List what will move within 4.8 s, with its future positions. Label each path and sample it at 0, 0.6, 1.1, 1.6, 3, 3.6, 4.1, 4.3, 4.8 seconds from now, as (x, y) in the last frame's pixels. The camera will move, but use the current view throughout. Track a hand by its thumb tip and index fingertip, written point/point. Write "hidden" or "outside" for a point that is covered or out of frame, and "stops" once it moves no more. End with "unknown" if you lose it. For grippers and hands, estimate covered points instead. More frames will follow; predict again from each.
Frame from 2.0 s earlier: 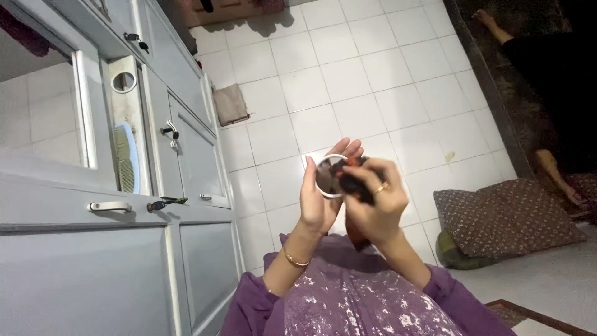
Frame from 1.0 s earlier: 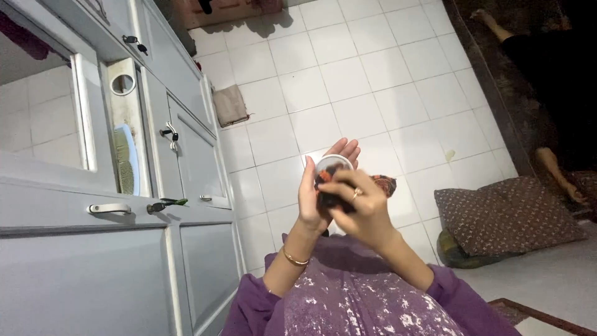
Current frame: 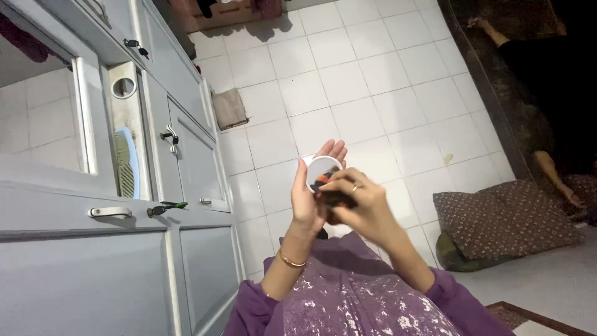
small round white-rimmed mirror: (324, 175) (328, 176) (329, 174) (329, 179) (326, 175) (325, 176) (326, 174) (335, 178) (334, 180)
orange and black patterned cloth: (338, 195) (344, 192) (346, 191) (337, 187) (338, 187) (346, 197) (348, 198) (347, 183) (343, 182)
left hand: (299, 158)/(333, 140) (304, 158)/(336, 140) (306, 157)/(338, 137) (307, 160)/(339, 140) (302, 161)/(341, 138) (300, 158)/(336, 139) (301, 157)/(333, 136) (316, 159)/(349, 142) (313, 161)/(346, 141)
right hand: (335, 203)/(324, 186) (344, 175)/(340, 156) (344, 169)/(344, 151) (335, 179)/(332, 161) (326, 193)/(321, 169) (340, 200)/(332, 185) (341, 200)/(336, 183) (345, 183)/(335, 162) (345, 185)/(328, 162)

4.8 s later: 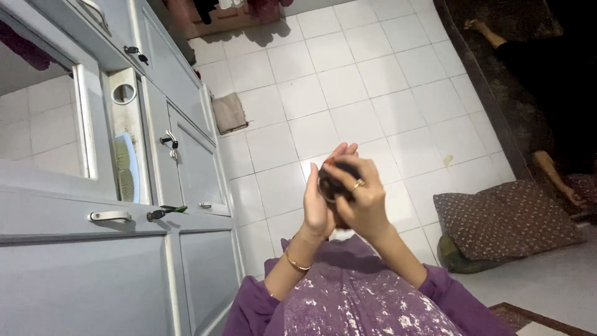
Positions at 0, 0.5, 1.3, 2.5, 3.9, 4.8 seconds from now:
small round white-rimmed mirror: (333, 183) (332, 180) (332, 181) (319, 175) (331, 172) (324, 168)
orange and black patterned cloth: (341, 185) (340, 189) (348, 192) (347, 191) (343, 200) (338, 193)
left hand: (312, 163)/(345, 145) (309, 164)/(343, 146) (309, 162)/(342, 144) (294, 159)/(326, 138) (309, 150)/(343, 132) (300, 149)/(333, 128)
right hand: (343, 188)/(327, 165) (341, 198)/(327, 176) (346, 182)/(336, 162) (334, 204)/(334, 182) (341, 203)/(336, 183) (334, 202)/(324, 182)

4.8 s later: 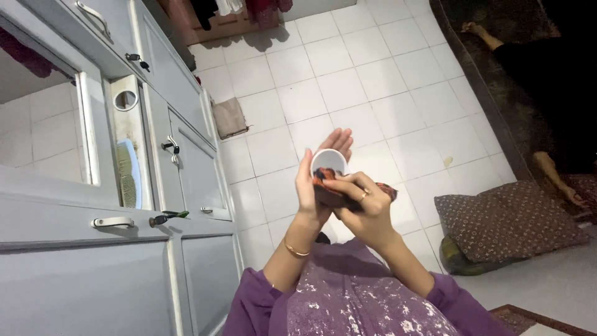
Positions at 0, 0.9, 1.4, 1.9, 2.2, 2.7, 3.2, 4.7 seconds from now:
small round white-rimmed mirror: (328, 168) (341, 171) (343, 170) (341, 166) (311, 180) (249, 212) (212, 209) (93, 166)
orange and black patterned cloth: (341, 194) (350, 192) (354, 196) (370, 180) (341, 188) (280, 210) (242, 208) (130, 163)
left hand: (307, 147)/(341, 129) (321, 149)/(357, 135) (323, 149)/(359, 135) (306, 150)/(338, 132) (281, 169)/(296, 149) (218, 212)/(228, 187) (193, 210)/(200, 188) (109, 170)/(91, 176)
right hand: (336, 202)/(329, 181) (339, 197)/(337, 178) (342, 202)/(340, 183) (379, 167)/(381, 153) (339, 172)/(346, 156) (273, 200)/(272, 181) (235, 193)/(234, 176) (113, 159)/(113, 140)

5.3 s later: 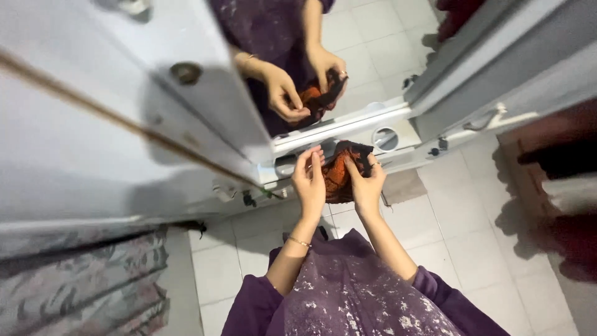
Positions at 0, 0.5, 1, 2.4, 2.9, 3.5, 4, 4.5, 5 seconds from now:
small round white-rimmed mirror: (385, 139) (385, 139) hidden (388, 194) (391, 213) (397, 226) (410, 234) (432, 245) (454, 254)
orange and black patterned cloth: (343, 171) (404, 176) (402, 180) (405, 221) (406, 241) (413, 257) (433, 268) (447, 281) (477, 293)
left hand: (315, 155)/(319, 148) (393, 160)/(394, 154) (396, 171)/(389, 149) (374, 188)/(389, 180) (376, 204)/(397, 196) (383, 214)/(406, 201) (397, 220)/(424, 212) (415, 230)/(444, 224) (442, 234)/(475, 235)
right hand: (348, 159)/(351, 153) (418, 163)/(423, 158) (409, 169)/(415, 166) (416, 202)/(422, 191) (419, 223)/(426, 211) (425, 241)/(429, 228) (446, 252)/(455, 239) (439, 276)/(451, 255) (468, 288)/(483, 267)

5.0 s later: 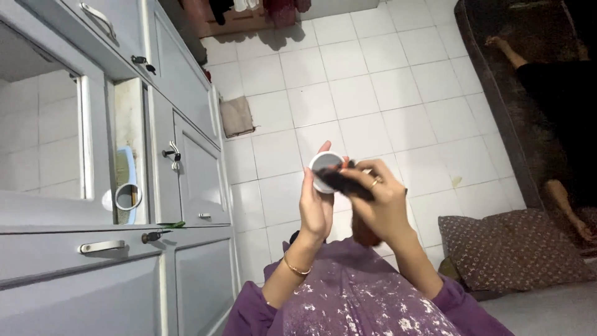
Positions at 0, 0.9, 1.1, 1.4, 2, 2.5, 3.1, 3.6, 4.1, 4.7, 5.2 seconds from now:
small round white-rimmed mirror: (326, 172) (339, 157) (351, 161) (348, 161) (360, 165) (353, 161) hidden hidden (352, 147) (357, 154) (348, 150)
orange and black patterned cloth: (355, 191) (363, 185) (354, 176) (373, 183) (376, 165) (362, 173) (346, 153) (356, 165) (356, 172) (366, 179) (371, 173)
left hand: (303, 166)/(328, 144) (316, 150)/(343, 130) (333, 153)/(359, 136) (326, 150)/(354, 132) (340, 150)/(368, 132) (338, 151)/(361, 134) (327, 159)/(345, 150) (346, 165)/(363, 165) (332, 146)/(360, 133) (337, 144)/(372, 140) (327, 140)/(357, 128)
right hand: (350, 191)/(345, 169) (352, 182)/(356, 161) (352, 172)/(357, 149) (366, 176)/(379, 152) (378, 176)/(365, 151) (362, 169)/(363, 150) (382, 165)/(407, 141) (355, 181)/(363, 147) (352, 185)/(360, 166) (358, 186)/(362, 159) (366, 179)/(369, 153)

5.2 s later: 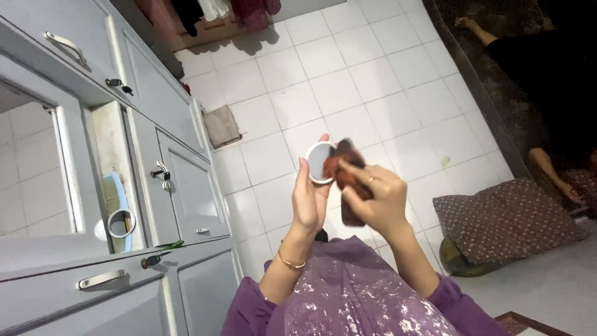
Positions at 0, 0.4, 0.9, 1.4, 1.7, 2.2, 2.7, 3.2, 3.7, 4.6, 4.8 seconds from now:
small round white-rimmed mirror: (322, 161) (323, 162) (332, 164) (336, 167) (320, 161) (315, 160) (321, 159) (325, 165) (315, 165) (314, 170) (326, 177)
orange and black patterned cloth: (349, 178) (339, 182) (356, 178) (360, 172) (331, 183) (324, 178) (329, 173) (336, 175) (331, 181) (330, 186) (340, 164)
left hand: (299, 158)/(325, 138) (301, 157)/(328, 141) (311, 161)/(337, 143) (315, 163)/(342, 151) (298, 161)/(325, 142) (294, 159)/(320, 141) (300, 157)/(328, 139) (305, 164)/(337, 156) (294, 163)/(321, 146) (292, 169)/(318, 152) (309, 173)/(331, 160)
right hand: (347, 184)/(341, 160) (335, 196)/(329, 172) (350, 185)/(349, 168) (351, 174)/(354, 153) (328, 205)/(320, 177) (321, 197)/(312, 173) (322, 190)/(319, 169) (326, 191)/(325, 166) (328, 193)/(325, 178) (329, 197)/(324, 183) (332, 176)/(331, 157)

